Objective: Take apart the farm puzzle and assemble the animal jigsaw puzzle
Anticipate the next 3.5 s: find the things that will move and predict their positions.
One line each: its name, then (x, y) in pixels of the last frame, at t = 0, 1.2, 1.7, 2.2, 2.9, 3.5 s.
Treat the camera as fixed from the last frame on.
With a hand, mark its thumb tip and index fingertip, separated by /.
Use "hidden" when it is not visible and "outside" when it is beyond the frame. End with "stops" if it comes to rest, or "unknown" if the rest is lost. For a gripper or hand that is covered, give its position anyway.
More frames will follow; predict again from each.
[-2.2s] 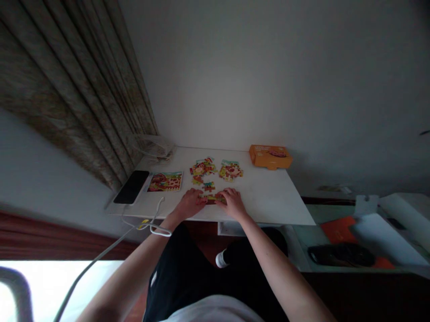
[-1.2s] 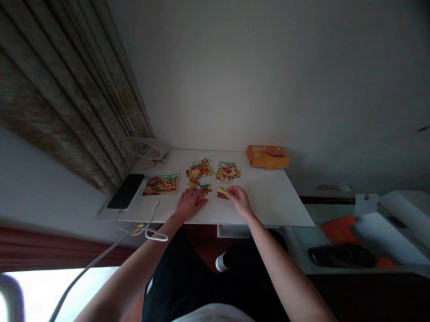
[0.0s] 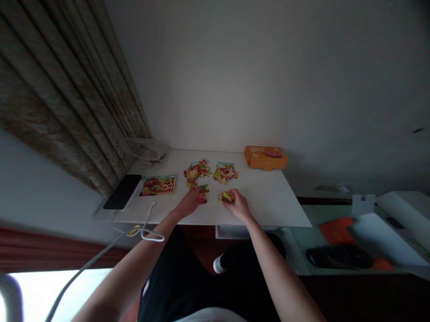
small bunch of colorful puzzle pieces: (225, 173) (223, 172) (221, 170) (213, 169) (217, 186) (222, 187)
left hand: (202, 201)/(205, 193) (206, 188)/(204, 174) (207, 175)/(202, 167) (202, 171)/(198, 165) (202, 173)/(203, 169) (216, 195)/(210, 186)
right hand: (224, 203)/(227, 194) (225, 175)/(230, 170) (218, 174)/(225, 165) (211, 170)/(215, 164) (212, 189)/(221, 181) (218, 182)/(225, 182)

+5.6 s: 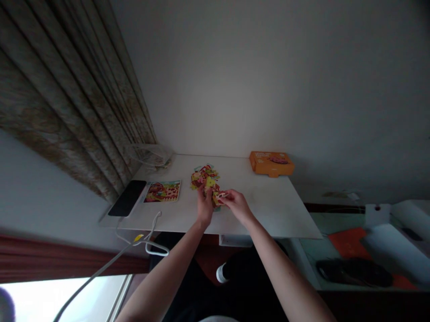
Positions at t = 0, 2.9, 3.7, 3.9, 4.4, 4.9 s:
large bunch of colorful puzzle pieces: (204, 175) (203, 178) (207, 174) (208, 175) (212, 180) (216, 184)
left hand: (208, 187)/(206, 184) (176, 166)/(173, 165) (205, 172)/(199, 166) (207, 171)/(201, 166) (214, 171)/(208, 170) (214, 169)/(211, 168)
right hand: (219, 196)/(221, 197) (198, 193)/(204, 175) (208, 176)/(212, 172) (209, 176)/(212, 171) (216, 174)/(213, 172) (223, 174)/(225, 175)

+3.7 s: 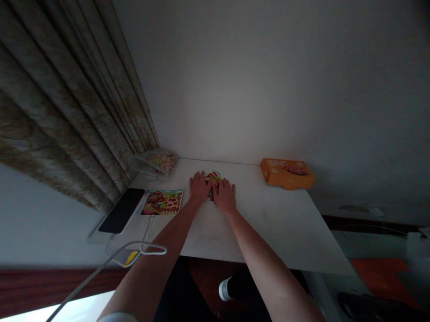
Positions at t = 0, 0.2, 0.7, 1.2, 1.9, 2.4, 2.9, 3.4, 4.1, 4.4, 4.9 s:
large bunch of colorful puzzle pieces: (212, 182) (214, 182) (218, 189) (224, 197) (234, 204) (256, 209) (259, 211) (259, 209) (252, 213) stops
cluster of green and red puzzle pieces: hidden hidden hidden hidden (208, 200) (218, 200) stops
left hand: (210, 180)/(204, 173) (213, 179)/(206, 173) (220, 180)/(214, 178) (222, 178)/(218, 177) (224, 194)/(226, 190) (230, 211)/(235, 199) (231, 219)/(234, 209) (234, 203)/(235, 206) (239, 210)/(239, 208) (192, 188)/(200, 178) (152, 160)/(153, 163)
right hand: (214, 185)/(218, 180) (216, 186)/(219, 179) (224, 183)/(220, 181) (232, 185)/(233, 185) (227, 200)/(225, 197) (250, 202)/(249, 197) (253, 204)/(252, 198) (253, 202)/(251, 196) (243, 210)/(242, 205) (247, 211)/(248, 205) (246, 211)/(247, 207)

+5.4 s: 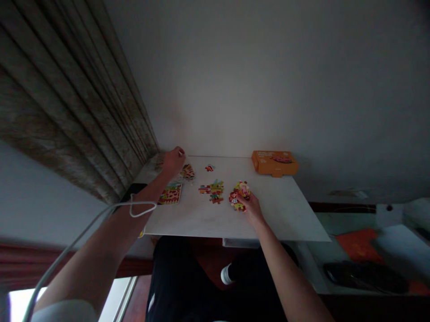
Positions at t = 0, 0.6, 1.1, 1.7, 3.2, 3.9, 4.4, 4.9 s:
clear plastic puzzle bag: (183, 170) (189, 175) stops
large bunch of colorful puzzle pieces: (240, 196) (209, 194) hidden hidden hidden hidden hidden hidden
cluster of green and red puzzle pieces: (212, 191) (212, 191) (212, 191) (212, 191) (230, 198) (224, 201) stops
red and green puzzle piece: (210, 168) (210, 168) (210, 168) (210, 168) (237, 190) (231, 197) (228, 201) (231, 204)
left hand: (182, 156)/(184, 154) (190, 187)/(187, 183) (186, 191)/(188, 190) (217, 209)/(221, 204) (221, 201)/(226, 194) (214, 197)/(219, 185) (219, 193)/(219, 186) (217, 201)/(222, 190)
right hand: (236, 195)/(239, 192) (204, 187)/(204, 187) (180, 173)/(180, 174) (218, 170)/(217, 169) (237, 193)/(241, 183) (233, 199)/(231, 193) (225, 205)/(229, 195) (226, 213)/(230, 203)

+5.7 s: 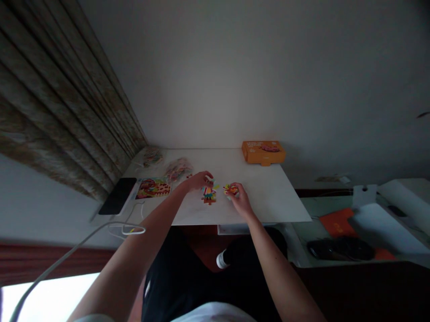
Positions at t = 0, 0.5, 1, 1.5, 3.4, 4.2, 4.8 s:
clear plastic puzzle bag: (178, 169) (178, 169) (178, 169) (178, 169) (177, 173) (178, 170) (197, 180)
cluster of green and red puzzle pieces: (210, 193) (210, 196) (211, 199) (228, 188) hidden hidden hidden
right hand: (228, 191)/(231, 186) (226, 191)/(229, 185) (228, 190)/(230, 185) (232, 187)/(234, 182) (180, 164)/(180, 165) (213, 185)/(212, 183) (199, 194)/(203, 170)

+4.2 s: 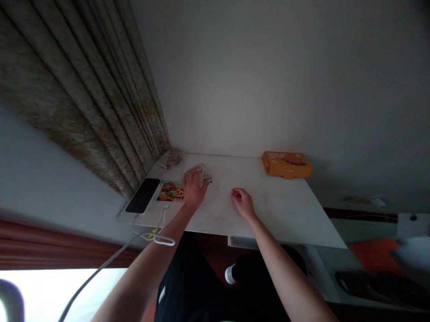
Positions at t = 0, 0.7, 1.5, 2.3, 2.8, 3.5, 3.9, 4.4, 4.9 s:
clear plastic puzzle bag: (198, 175) (216, 187) (212, 182) (209, 179) (194, 152) (172, 152) (180, 151) (191, 153) (170, 166)
clear plastic puzzle bag: (173, 160) (173, 160) (170, 160) (170, 160) (166, 167) (165, 170) (168, 170) (165, 155) (166, 155)
left hand: (205, 180)/(203, 174) (222, 180)/(224, 179) (163, 164)/(161, 161) (159, 158)/(161, 160) (148, 158)/(152, 159) (150, 162)/(153, 164) (163, 167)/(161, 169) (157, 141)/(161, 142) (161, 132)/(164, 133)
right hand: (233, 194)/(231, 192) (218, 202)/(224, 178) (218, 196)/(217, 188) (220, 182)/(219, 181) (203, 144)/(202, 146) (176, 143)/(175, 144) (187, 140)/(185, 142) (198, 142)/(198, 145) (174, 163)/(170, 162)

